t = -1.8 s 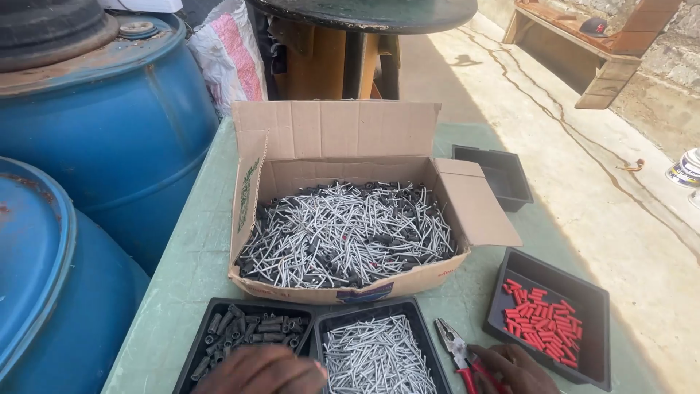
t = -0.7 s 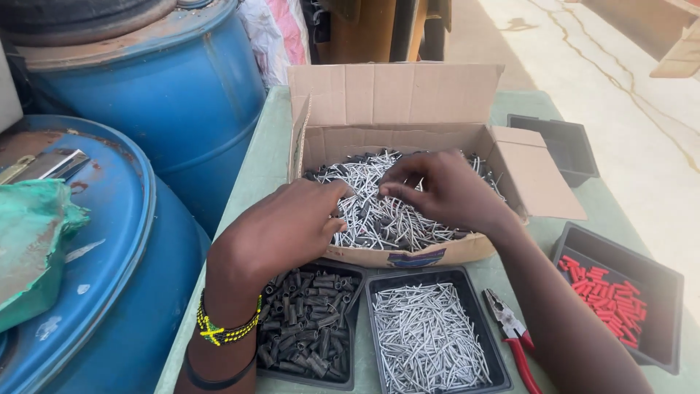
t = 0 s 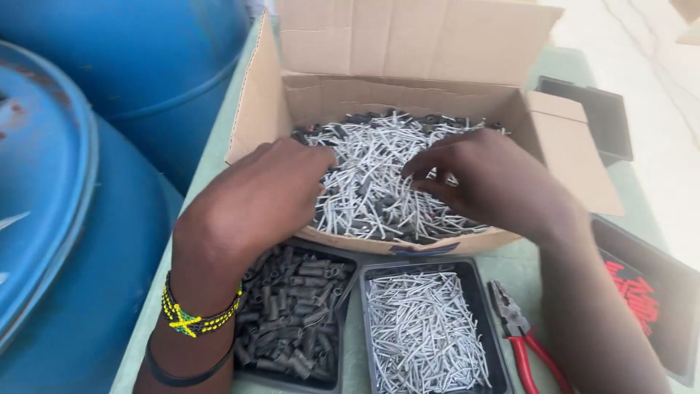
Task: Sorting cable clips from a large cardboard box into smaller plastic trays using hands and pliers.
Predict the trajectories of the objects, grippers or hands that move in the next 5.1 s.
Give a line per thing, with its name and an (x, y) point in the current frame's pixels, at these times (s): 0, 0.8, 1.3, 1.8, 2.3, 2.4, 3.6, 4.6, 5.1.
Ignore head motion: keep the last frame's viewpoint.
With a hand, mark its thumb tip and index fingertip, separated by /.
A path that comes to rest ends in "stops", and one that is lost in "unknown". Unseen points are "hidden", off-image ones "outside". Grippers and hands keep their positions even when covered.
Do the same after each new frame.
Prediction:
left hand: (292, 179)/(300, 196) (335, 210)/(348, 194) (314, 201)/(329, 198) (362, 213)/(368, 217) (360, 220)/(368, 217) (361, 221)/(369, 218) (310, 194)/(332, 215) (358, 185)/(367, 201) (358, 207)/(366, 206)
right hand: (410, 186)/(408, 182) (399, 198)/(381, 182) (336, 240)/(327, 221) (397, 231)/(392, 227) (422, 197)/(417, 201) (425, 192)/(417, 198) (378, 201)/(370, 196) (329, 343)/(326, 329) (394, 263)/(382, 248)

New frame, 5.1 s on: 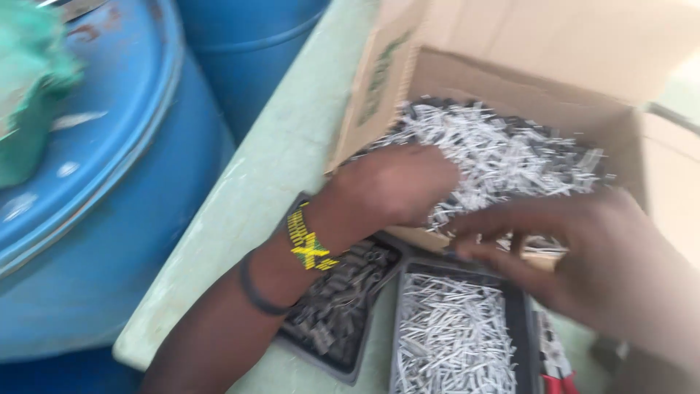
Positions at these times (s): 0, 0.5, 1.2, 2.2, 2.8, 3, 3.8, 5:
left hand: (423, 195)/(433, 196) (413, 203)/(407, 212) (433, 190)/(417, 194) (362, 236)/(380, 253) (403, 171)/(437, 162) (413, 189)/(443, 164) (391, 192)/(395, 218) (407, 197)/(427, 215)
right hand: (466, 262)/(454, 243) (475, 193)/(480, 197) (463, 202)/(470, 202) (450, 206)/(446, 190) (372, 331)/(359, 308) (390, 318)/(368, 294) (497, 243)/(478, 215) (493, 235)/(469, 210)

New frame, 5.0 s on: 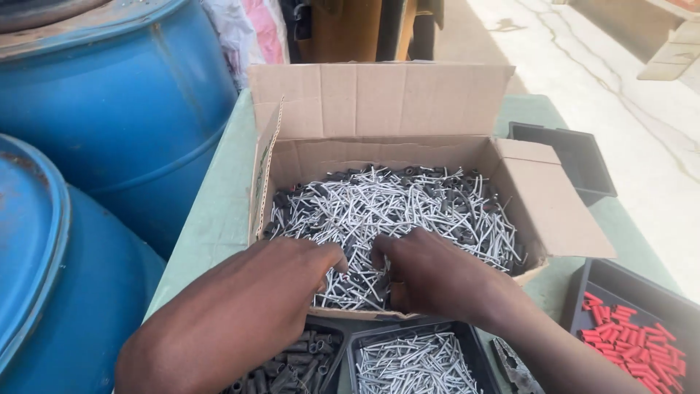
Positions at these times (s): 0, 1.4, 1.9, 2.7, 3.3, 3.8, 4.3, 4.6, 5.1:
black plastic sleeve: hidden hidden hidden hidden hidden hidden (388, 256) (399, 238) (396, 228)
black plastic sleeve: hidden hidden hidden hidden hidden hidden (437, 201) (438, 195) (459, 170)
left hand: (305, 289)/(331, 297) (242, 353)/(254, 336) unknown
right hand: (408, 289)/(382, 271) (399, 307)/(386, 273) (408, 289)/(380, 253) (408, 265)/(394, 255) (399, 254)/(393, 240) (405, 239)/(398, 225) (436, 215)/(423, 203) (444, 201)/(430, 186) (453, 159)/(443, 152)

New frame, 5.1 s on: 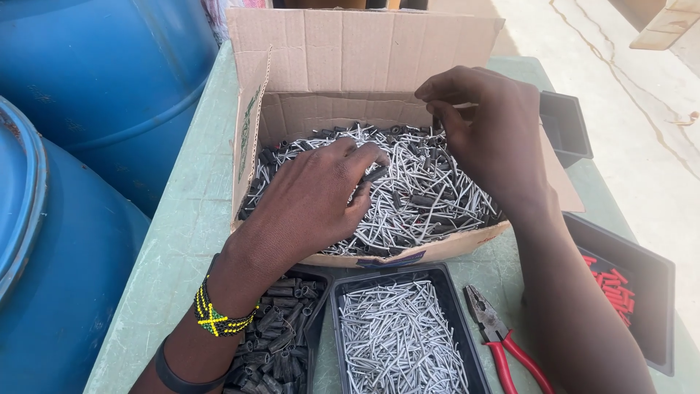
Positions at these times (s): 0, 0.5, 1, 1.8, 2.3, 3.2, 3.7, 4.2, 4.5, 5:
black plastic sleeve: (374, 175) (302, 223) (248, 289) hidden hidden hidden hidden hidden hidden hidden
black plastic sleeve: (435, 118) (355, 178) (259, 371) hidden hidden hidden hidden hidden hidden hidden
black plastic sleeve: hidden hidden hidden hidden hidden (346, 183) (276, 334) hidden hidden hidden
left hand: (363, 188)/(378, 163) (280, 234)/(281, 229) (206, 273)/(240, 289) (293, 240)/(315, 245) (285, 206)/(311, 184) (347, 199)/(325, 179) (232, 330)/(202, 350) (303, 233)/(312, 238) (290, 208)/(287, 167) (274, 198)/(280, 196)
right hand: (430, 108)/(420, 100) (372, 177)/(361, 172) (262, 359)/(258, 370) (360, 229)/(342, 217) (351, 204)/(329, 191) (351, 194)/(348, 185) (337, 227)/(329, 217) (323, 234)/(299, 221) (311, 232)/(310, 221) (306, 233)/(298, 212)

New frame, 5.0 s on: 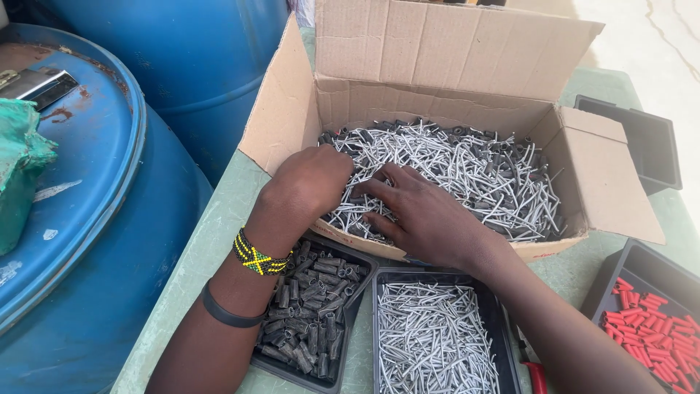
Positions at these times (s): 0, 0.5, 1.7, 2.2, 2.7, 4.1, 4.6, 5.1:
red-handled pliers: (533, 364) (533, 364) (533, 364) (533, 364) (533, 364) (533, 364) (544, 382) outside
left hand: (331, 180)/(336, 179) (334, 181)/(337, 184) (309, 173)/(331, 177) (312, 176)/(329, 183) (316, 174)/(336, 180) (426, 202)/(409, 207) (419, 225)/(402, 225) (435, 232)/(401, 237)
right hand: (362, 216)/(356, 195) (370, 220)/(361, 205) (438, 144)/(431, 115) (447, 131)/(440, 124) (386, 194)/(383, 186) outside/(576, 384) outside outside

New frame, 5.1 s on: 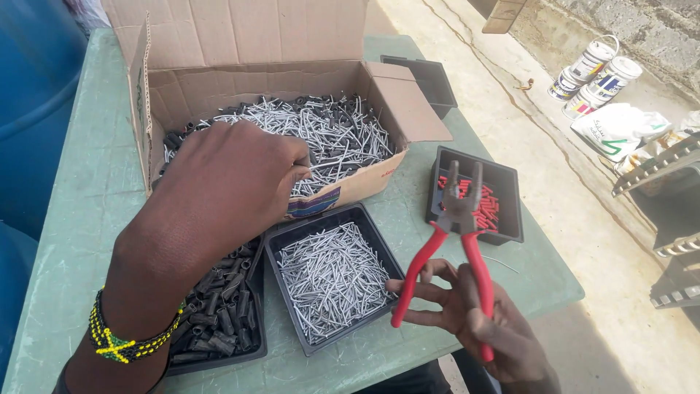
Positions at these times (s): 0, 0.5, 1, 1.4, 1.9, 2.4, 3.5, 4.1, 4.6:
red-handled pliers: (455, 239) (375, 271) (363, 269) (364, 258) (370, 254) (375, 264) (366, 272) (369, 267) (360, 273)
short silver wire piece: (315, 169) (348, 207) (349, 213) (352, 198) (361, 204) hidden hidden hidden hidden
left hand: (295, 167)/(270, 182) (322, 214)/(298, 215) (305, 207)/(310, 228) (304, 213)/(300, 223) (310, 235)/(317, 244) (330, 239)/(338, 243) (333, 243)/(337, 239) (321, 227)/(333, 214) (326, 222)/(332, 211)
right hand: (474, 315)/(459, 300) (390, 321)/(383, 338) (373, 326)/(366, 337) (383, 311)/(360, 281) (382, 313)/(361, 326) (355, 325)/(345, 285) (347, 275)/(344, 315) (362, 272)/(331, 282) (357, 276)/(320, 272)

